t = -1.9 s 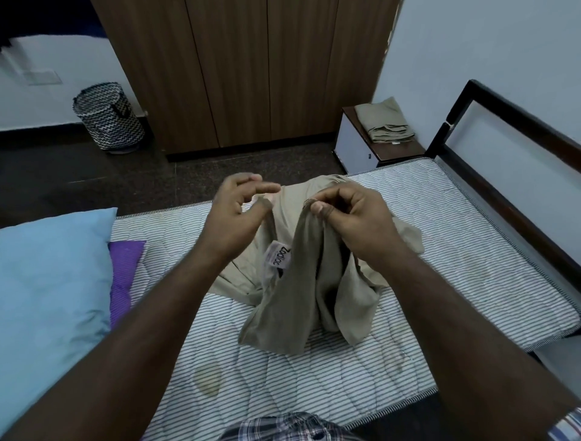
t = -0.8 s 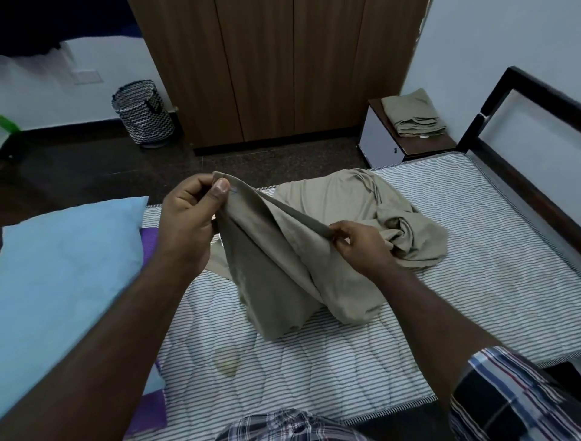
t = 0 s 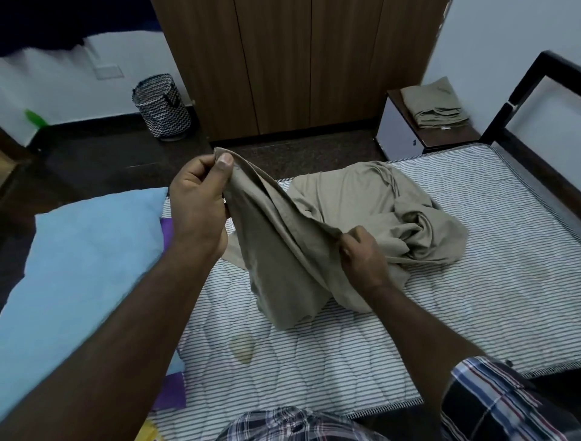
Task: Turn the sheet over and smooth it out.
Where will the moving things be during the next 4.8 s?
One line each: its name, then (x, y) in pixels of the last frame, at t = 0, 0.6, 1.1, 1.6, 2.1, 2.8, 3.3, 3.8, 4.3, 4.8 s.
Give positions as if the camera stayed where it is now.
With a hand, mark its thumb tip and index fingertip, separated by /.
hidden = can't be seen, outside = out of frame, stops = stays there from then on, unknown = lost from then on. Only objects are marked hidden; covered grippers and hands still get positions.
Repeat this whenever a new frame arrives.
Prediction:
khaki bed sheet: (327, 235) (322, 233) (327, 227) (318, 220) (309, 235) (288, 229) (314, 246) (335, 242) (331, 230) (339, 231)
left hand: (228, 156)/(235, 160) (227, 160)/(233, 164) (230, 160)/(237, 164) (213, 155)/(223, 160) (164, 167)/(172, 173) (154, 155)/(164, 158) (314, 220)/(309, 189) (311, 201)/(324, 201) (296, 171)/(301, 178) (303, 174)/(308, 180)
right hand: (347, 247)/(345, 249) (328, 250)/(335, 249) (309, 267)/(315, 263) (312, 246)/(320, 249) (342, 257)/(343, 252) (381, 203)/(375, 202) (337, 224)/(317, 217) (349, 229)/(347, 221) (435, 147)/(433, 144) (330, 271)/(329, 262)

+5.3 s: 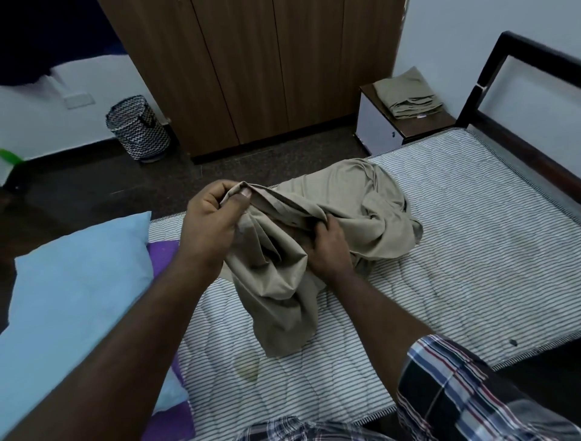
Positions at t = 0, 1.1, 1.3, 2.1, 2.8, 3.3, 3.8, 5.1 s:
khaki bed sheet: (307, 235) (295, 238) (297, 240) (274, 260) (303, 252) (314, 253) (309, 250) (296, 256)
left hand: (248, 191)/(252, 195) (225, 202)/(235, 206) (218, 202)/(227, 206) (176, 226)/(180, 229) (325, 271)/(328, 223) (302, 234)/(308, 233) (278, 224)/(283, 219) (260, 209)/(268, 211)
right hand: (299, 237)/(315, 231) (306, 232)/(313, 231) (316, 238)/(321, 238) (374, 227)/(373, 225) (334, 253)/(319, 253) (339, 243)/(341, 225) (335, 230)/(328, 224) (299, 221)/(300, 213)

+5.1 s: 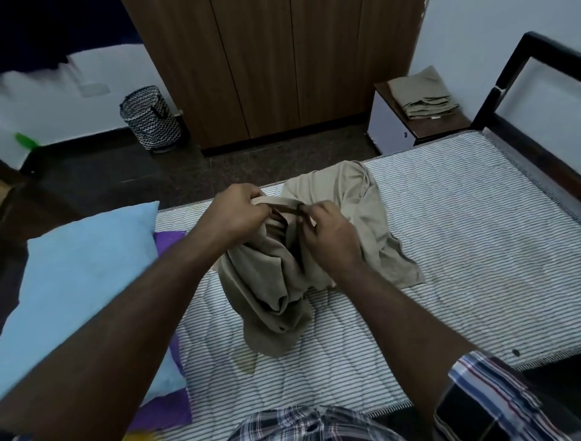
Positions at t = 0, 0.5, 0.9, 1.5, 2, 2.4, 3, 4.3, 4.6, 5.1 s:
khaki bed sheet: (298, 253) (287, 253) (289, 253) (302, 249) (303, 249) (301, 250) (303, 243) (308, 241) (308, 241) (315, 277)
left hand: (263, 204)/(272, 207) (260, 199)/(270, 201) (267, 205)/(275, 207) (271, 207)/(280, 210) (267, 195)/(278, 197) (273, 207)/(284, 206) (281, 216)/(295, 216) (195, 140)/(203, 136) (203, 147)/(214, 140) (335, 215)/(331, 142)
right hand: (303, 219)/(304, 211) (289, 242)/(290, 239) (295, 230)/(301, 233) (320, 246)/(322, 251) (333, 268)/(326, 256) (312, 246)/(310, 245) (305, 247)/(311, 243) (424, 154)/(404, 153) (419, 165)/(403, 160) (345, 185)/(325, 179)

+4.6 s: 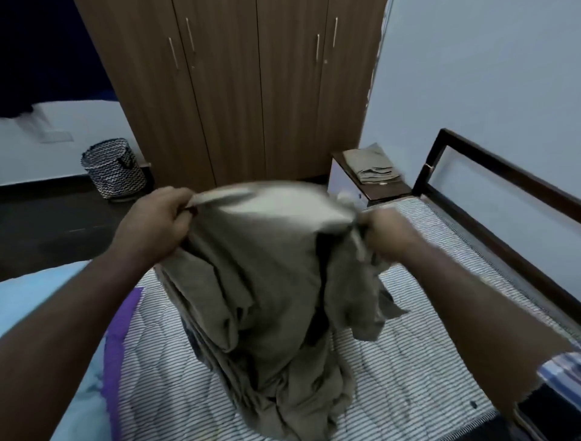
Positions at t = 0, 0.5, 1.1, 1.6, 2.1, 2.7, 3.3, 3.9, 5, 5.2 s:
khaki bed sheet: (281, 300) (289, 337) (292, 342) (284, 332) (283, 325) (283, 323) (273, 329) (285, 349) (285, 335) (282, 338)
left hand: (185, 211)/(196, 205) (307, 276)/(302, 212) (290, 244)/(311, 240) (253, 236)/(278, 226) (250, 215)/(263, 207) (272, 209)/(285, 203) (212, 222)/(214, 199) (307, 276)/(298, 281) (268, 232)/(270, 237) (274, 234)/(277, 237)
right hand: (374, 231)/(361, 226) (315, 249)/(297, 243) (335, 326)/(324, 315) (314, 335)/(316, 328) (339, 355)/(334, 346) (292, 307)/(309, 305) (323, 288)/(316, 287) (311, 310)/(309, 291) (312, 316)/(318, 315) (293, 331)/(300, 324)

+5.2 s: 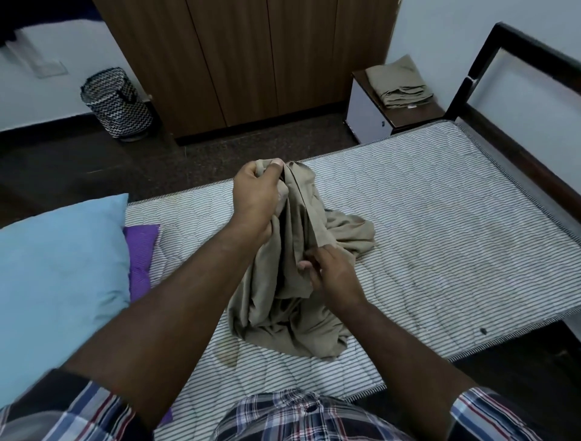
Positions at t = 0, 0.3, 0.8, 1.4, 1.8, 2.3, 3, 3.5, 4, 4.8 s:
khaki bed sheet: (289, 271) (291, 268) (289, 282) (297, 283) (296, 283) (294, 287) (285, 284) (280, 285) (255, 296) (239, 308)
left hand: (277, 160)/(280, 163) (267, 160)/(266, 167) (307, 207)/(317, 195) (313, 219)/(310, 224) (304, 219)/(311, 219) (306, 216)/(312, 220) (290, 210)/(295, 217) (248, 224)/(256, 225) (189, 229)/(199, 229) (131, 280)/(139, 287)
right hand: (301, 264)/(309, 257) (317, 261)/(319, 255) (331, 219)/(316, 213) (329, 225)/(319, 214) (322, 224)/(325, 217) (311, 232)/(323, 219) (295, 235)/(292, 220) (271, 249)/(250, 225) (229, 254)/(221, 234) (198, 277)/(179, 280)

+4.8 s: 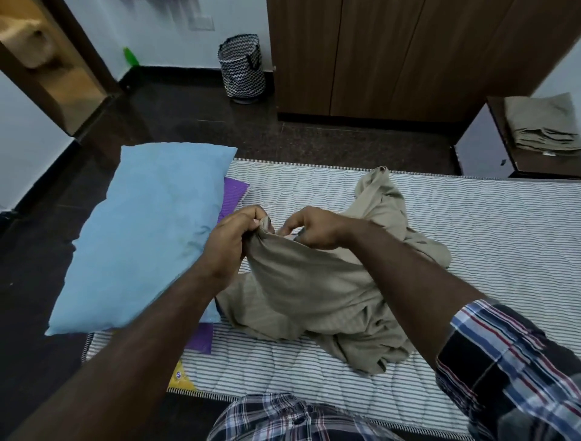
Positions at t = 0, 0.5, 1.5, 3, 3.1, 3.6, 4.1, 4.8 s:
khaki bed sheet: (331, 289) (339, 283) (336, 277) (368, 238) (365, 248) (384, 287) (382, 279) (375, 268)
left hand: (261, 225)/(266, 234) (236, 201)/(241, 209) (228, 194)/(237, 203) (245, 26)/(257, 41) (266, 30)/(274, 35) (445, 165)/(448, 168) (425, 107)/(447, 116) (403, 83)/(424, 90)
right hand: (297, 245)/(279, 241) (336, 238)/(325, 235) (353, 232)/(344, 226) (475, 159)/(455, 155) (481, 142)/(458, 140) (454, 176)/(446, 167) (434, 224)/(427, 225) (462, 232)/(462, 227)

